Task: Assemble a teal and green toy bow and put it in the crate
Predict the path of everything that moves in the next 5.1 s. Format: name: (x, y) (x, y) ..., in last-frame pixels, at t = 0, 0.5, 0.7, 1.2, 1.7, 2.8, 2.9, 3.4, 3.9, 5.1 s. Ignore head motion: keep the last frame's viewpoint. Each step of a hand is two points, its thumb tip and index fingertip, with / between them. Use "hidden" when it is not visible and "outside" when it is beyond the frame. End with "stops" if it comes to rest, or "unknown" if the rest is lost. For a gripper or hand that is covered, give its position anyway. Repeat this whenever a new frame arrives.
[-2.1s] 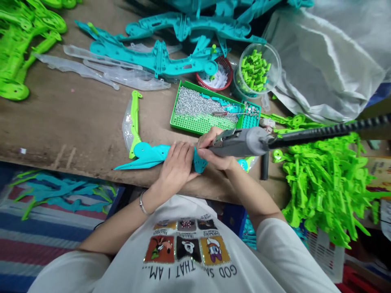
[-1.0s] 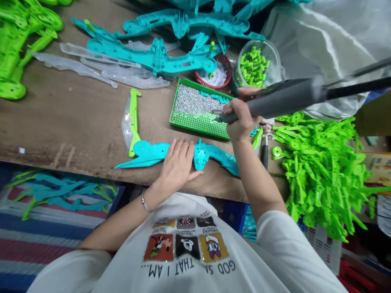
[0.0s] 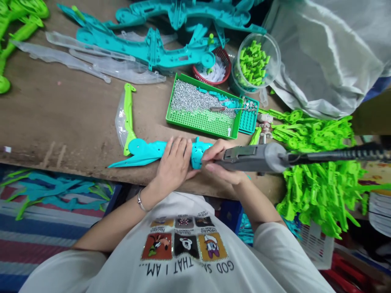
teal and green toy bow: (197, 151) (193, 148) (194, 149) (191, 147) (193, 148) (195, 147) (196, 147) (194, 148) (194, 146) (189, 157)
grey electric screwdriver: (263, 130) (261, 102) (261, 99) (237, 133) (187, 127) (263, 93) (275, 98) (250, 108) (211, 124) (265, 117)
left hand: (198, 165)/(191, 141) (197, 169)/(208, 157) (195, 169)/(208, 157) (197, 168)/(205, 161) (197, 168)/(203, 163) (198, 168)/(209, 156) (197, 167)/(207, 157) (196, 168)/(205, 164) (196, 168)/(204, 163) (224, 138)/(237, 110)

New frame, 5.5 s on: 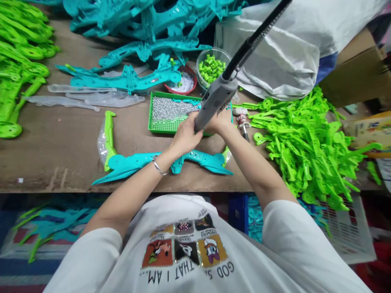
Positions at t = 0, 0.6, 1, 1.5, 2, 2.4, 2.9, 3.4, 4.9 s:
teal and green toy bow: (178, 160) (178, 160) (178, 160) (176, 158) (177, 158) (177, 149) (178, 142) (180, 149) (165, 166)
grey electric screwdriver: (214, 103) (209, 102) (212, 106) (223, 107) stops
left hand: (198, 132)/(202, 119) (196, 131)/(199, 121) (191, 135)/(197, 117) (180, 175)/(177, 146) (176, 172)/(174, 148) (172, 166)/(173, 141) (116, 149)/(120, 139) (108, 164)/(113, 154) (145, 175)/(142, 161)

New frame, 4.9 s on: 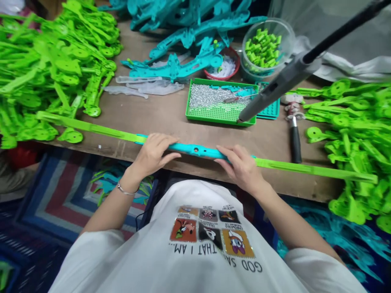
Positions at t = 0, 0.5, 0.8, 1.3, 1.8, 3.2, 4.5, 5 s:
teal and green toy bow: (197, 151) (208, 152) (190, 146) (187, 172) (193, 186) (212, 195) (207, 189) (184, 159)
cloth-wrapped hammer: (294, 126) (294, 126) (294, 126) (296, 124) (323, 134) hidden (335, 135) (293, 134)
left hand: (180, 155)/(178, 142) (206, 158)/(205, 148) (203, 153)/(194, 136) (194, 177)/(177, 174) (198, 189)/(183, 186) (223, 195)/(202, 191) (212, 209)/(201, 185) (193, 167)/(179, 158)
right hand: (217, 160)/(216, 148) (213, 158)/(211, 148) (213, 157)/(210, 145) (297, 128)/(310, 126) (315, 151)/(318, 144) unknown

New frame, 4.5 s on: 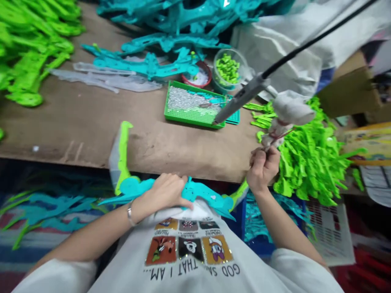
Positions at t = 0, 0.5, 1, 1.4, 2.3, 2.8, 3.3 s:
teal and green toy bow: (188, 189) (166, 159) (163, 146) (161, 146) (170, 142) (164, 144) (171, 157)
cloth-wrapped hammer: (276, 134) (251, 136) (250, 140) stops
left hand: (194, 207)/(181, 185) (175, 167)/(159, 158) (186, 164)/(179, 171) (206, 174)/(205, 175) (128, 146)/(120, 150) (110, 140)/(120, 142) (121, 154)/(128, 156)
right hand: (257, 152)/(256, 142) (249, 148)/(256, 132) (220, 170)/(212, 161) (216, 181)/(214, 168) (179, 155)/(175, 137) (154, 151)/(142, 132) (83, 143)/(80, 144)

